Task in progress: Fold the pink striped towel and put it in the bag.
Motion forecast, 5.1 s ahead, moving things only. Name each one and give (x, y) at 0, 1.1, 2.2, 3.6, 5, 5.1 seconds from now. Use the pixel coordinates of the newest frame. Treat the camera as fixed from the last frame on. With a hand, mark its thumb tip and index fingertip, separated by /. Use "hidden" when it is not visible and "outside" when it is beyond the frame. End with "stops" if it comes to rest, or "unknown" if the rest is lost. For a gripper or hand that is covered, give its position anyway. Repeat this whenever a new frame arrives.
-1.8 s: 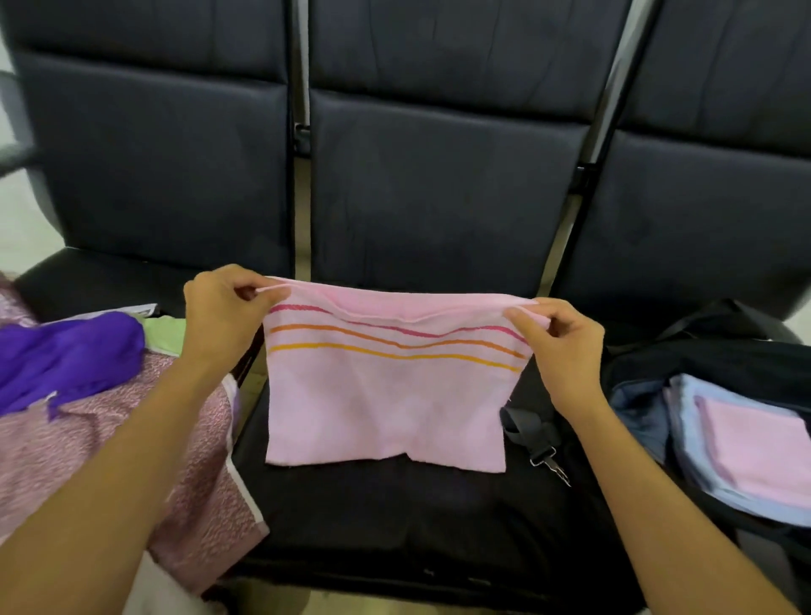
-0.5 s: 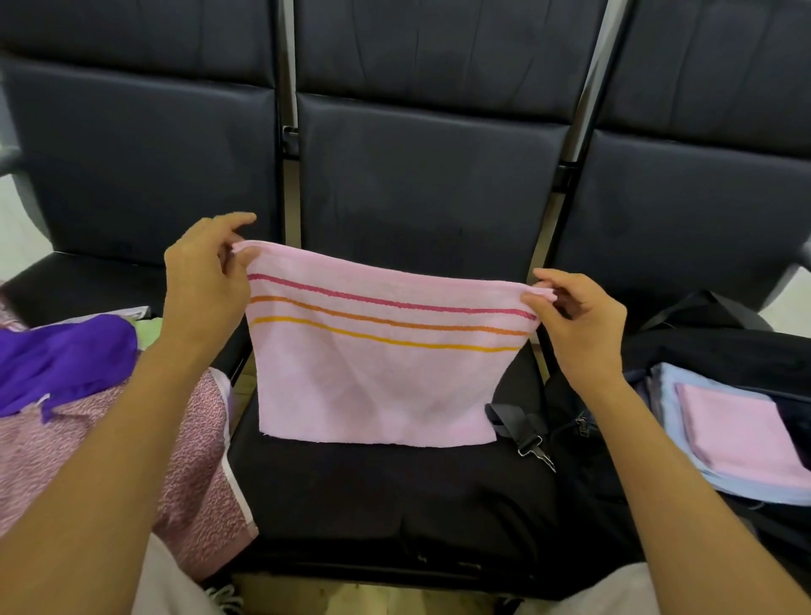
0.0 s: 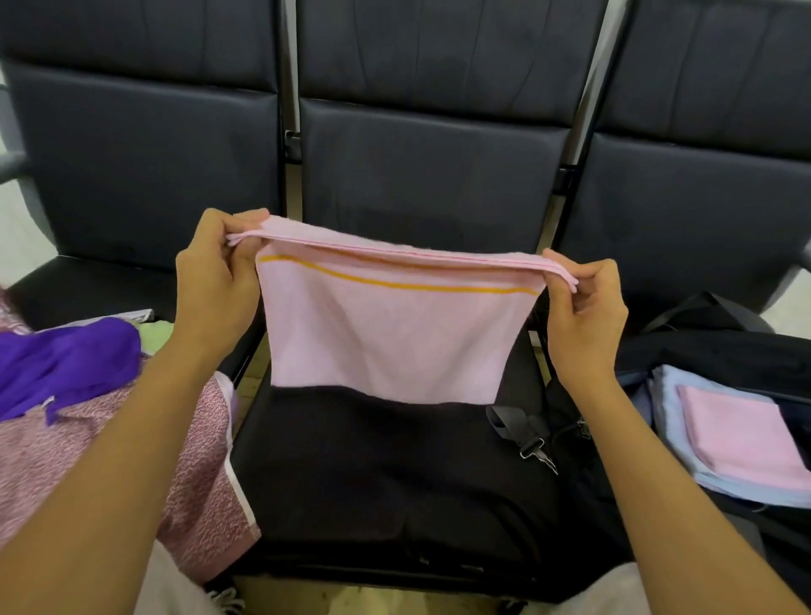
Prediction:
pink striped towel: (395, 317) (407, 368) (425, 402) (442, 381) (434, 352) (435, 358)
left hand: (260, 232)/(259, 227) (279, 250)/(279, 254) (428, 294)/(442, 304) (398, 365)/(392, 361) (382, 262)/(406, 285) (390, 276)/(409, 293)
right hand: (553, 272)/(563, 272) (541, 275)/(534, 293) (439, 315)/(437, 299) (486, 306)/(477, 292) (510, 280)/(493, 283) (511, 282)/(499, 301)

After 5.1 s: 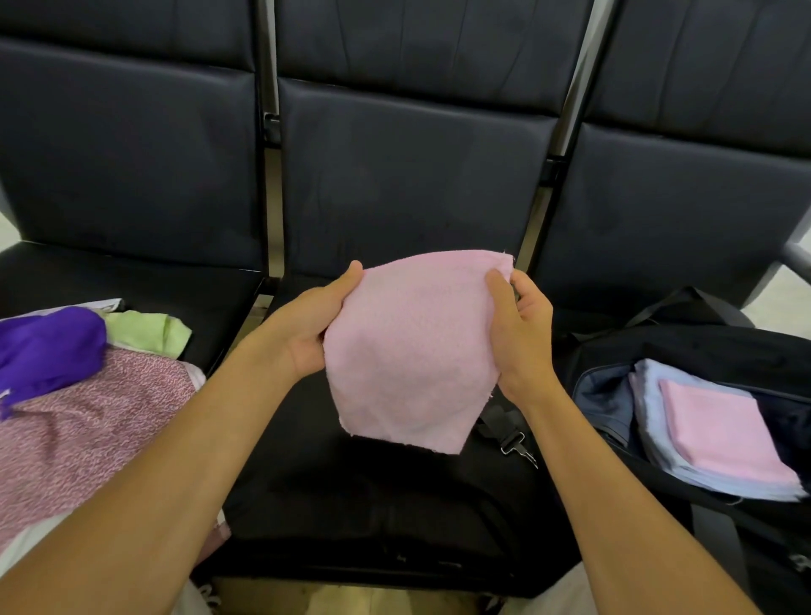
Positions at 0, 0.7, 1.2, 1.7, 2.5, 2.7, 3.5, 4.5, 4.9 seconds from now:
pink striped towel: (413, 350) (413, 365) (384, 376) (401, 396) (400, 393) (408, 383) (409, 350) (410, 336) (410, 351)
left hand: (367, 265)/(387, 283) (367, 291)/(375, 295) (354, 302)/(367, 305) (373, 332)/(376, 327) (356, 314)/(366, 307) (372, 343)/(380, 310) (359, 305)/(372, 285) (327, 277)/(348, 263) (348, 317)/(351, 281)
right hand: (492, 272)/(479, 291) (467, 311)/(453, 314) (446, 319)/(427, 321) (459, 302)/(441, 315) (450, 321)/(434, 327) (442, 337)/(432, 328) (467, 321)/(449, 328) (472, 308)/(453, 299) (465, 315)/(446, 301)

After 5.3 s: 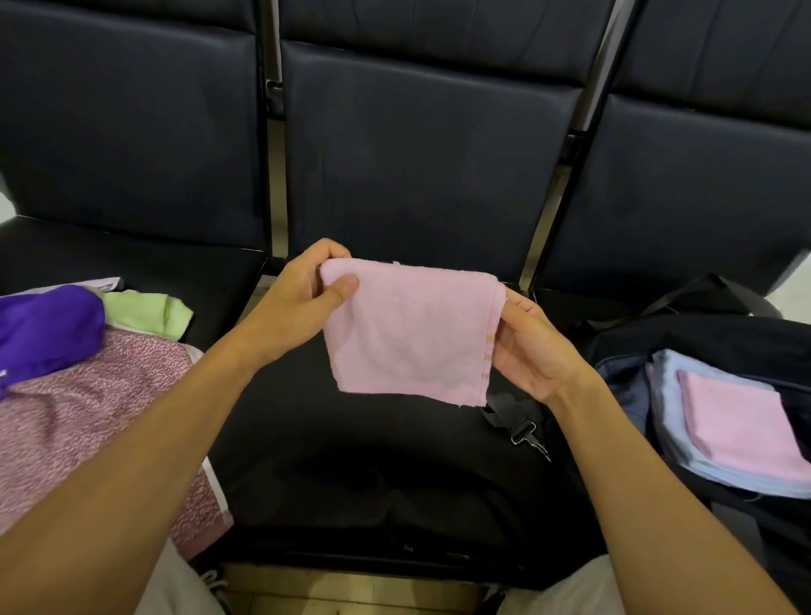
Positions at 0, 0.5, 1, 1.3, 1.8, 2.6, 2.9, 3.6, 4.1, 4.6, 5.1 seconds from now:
pink striped towel: (413, 330) (432, 340) (418, 343) (423, 331) (417, 317) (430, 327) (424, 330) (439, 336) (662, 384) (801, 415) (790, 418)
left hand: (356, 275)/(356, 268) (383, 303)/(393, 304) (375, 284)/(377, 289) (381, 300)/(381, 297) (366, 287)/(367, 273) (375, 285)/(380, 292) (387, 294)/(390, 283) (413, 325)/(378, 260) (556, 347)/(525, 276) (702, 387)/(688, 314) (711, 409)/(688, 347)
right hand: (478, 293)/(455, 288) (488, 308)/(488, 324) (485, 299)/(469, 318) (513, 282)/(456, 292) (467, 295)/(451, 291) (479, 285)/(461, 285) (471, 288)/(452, 287) (488, 303)/(476, 296) (660, 341)/(649, 337) (803, 397)/(791, 380) outside/(809, 403)

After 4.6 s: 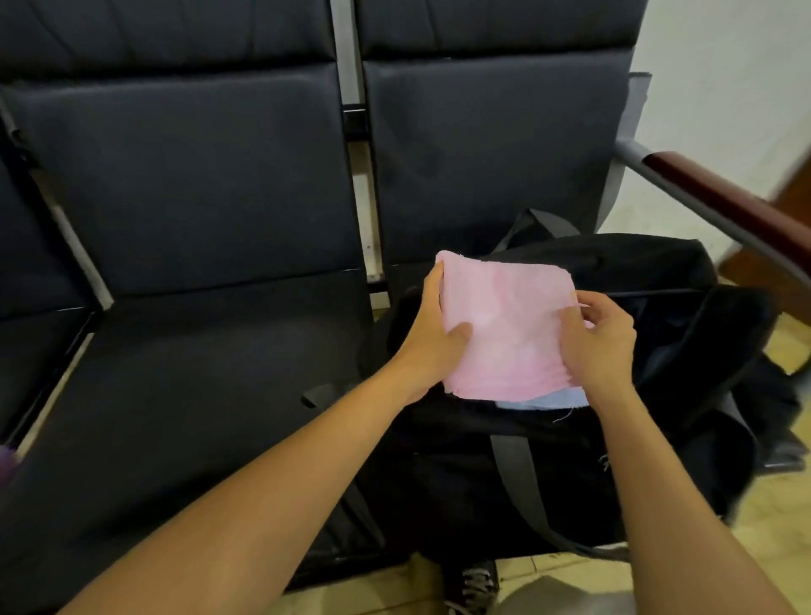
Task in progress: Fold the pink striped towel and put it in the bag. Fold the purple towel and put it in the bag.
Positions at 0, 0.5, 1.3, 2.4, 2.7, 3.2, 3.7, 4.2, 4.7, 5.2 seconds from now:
pink striped towel: (509, 330) (549, 335) (553, 344) (487, 356) stops
purple towel: outside outside outside outside outside outside outside outside outside (254, 415)
left hand: (468, 325)/(443, 258) (516, 341)/(491, 287) (547, 362)/(527, 312) (67, 335)/(81, 332) outside outside outside outside (49, 387)/(54, 391) (159, 357)/(174, 367)
right hand: (572, 307)/(565, 294) (613, 323)/(609, 308) (549, 331)/(559, 304) (128, 324)/(140, 341) (11, 410)/(7, 400) outside outside outside (70, 371)/(66, 378) (183, 353)/(196, 377)

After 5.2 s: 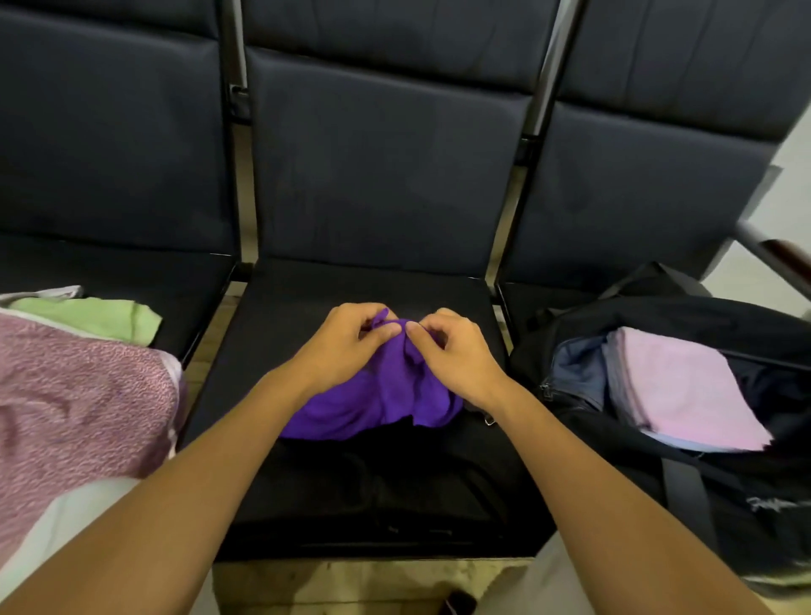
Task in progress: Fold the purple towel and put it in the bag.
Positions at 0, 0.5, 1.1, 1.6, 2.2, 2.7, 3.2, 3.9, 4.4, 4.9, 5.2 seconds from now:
purple towel: (380, 391) (364, 360) (338, 332) (330, 334) (342, 310) (343, 341) (346, 392) stops
left hand: (396, 323)/(403, 335) (329, 285)/(345, 284) (227, 252)/(240, 250) (188, 252)/(198, 273) (184, 238)/(209, 239) (229, 397)/(225, 408) (240, 462)/(222, 474) (280, 477)/(304, 401) (319, 463)/(326, 393) (334, 442)/(339, 367) (311, 341)/(297, 307)
right hand: (409, 324)/(411, 347) (408, 339)/(420, 347) (457, 312)/(440, 301) (449, 300)/(434, 311) (466, 278)/(460, 261) (436, 395)/(432, 392) (438, 455)/(467, 461) (414, 426)/(415, 420) (379, 452)/(381, 400) (381, 403)/(382, 357) (414, 334)/(424, 318)

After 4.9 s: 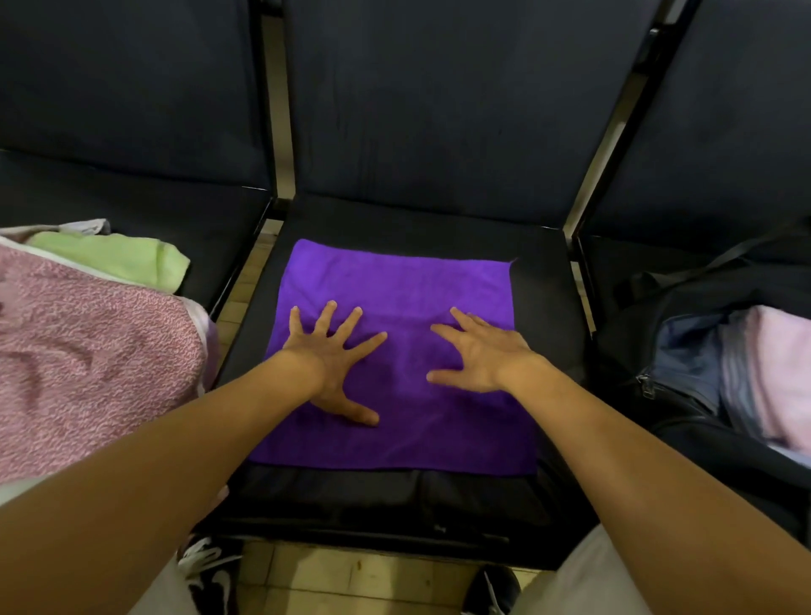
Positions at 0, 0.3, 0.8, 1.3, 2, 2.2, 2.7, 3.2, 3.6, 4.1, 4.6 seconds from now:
purple towel: (399, 358) (399, 358) (393, 368) (392, 356) (385, 374) (384, 386) stops
left hand: (375, 417)/(383, 329) (352, 298)/(336, 255) (304, 279)/(312, 257) (303, 243)/(307, 240) (280, 289)/(282, 290) (271, 331)/(274, 328) (256, 366)/(259, 372) (262, 376)/(265, 381) (263, 420)/(268, 420) (255, 427)/(257, 428) (269, 447)/(260, 433)
right hand: (430, 376)/(433, 320) (473, 295)/(486, 276) (492, 306)/(487, 281) (497, 267)/(492, 276) (522, 327)/(518, 325) (520, 374)/(515, 368) (509, 421)/(504, 417) (504, 413)/(500, 410) (507, 425)/(502, 420) (523, 431)/(512, 426) (507, 432)/(512, 427)

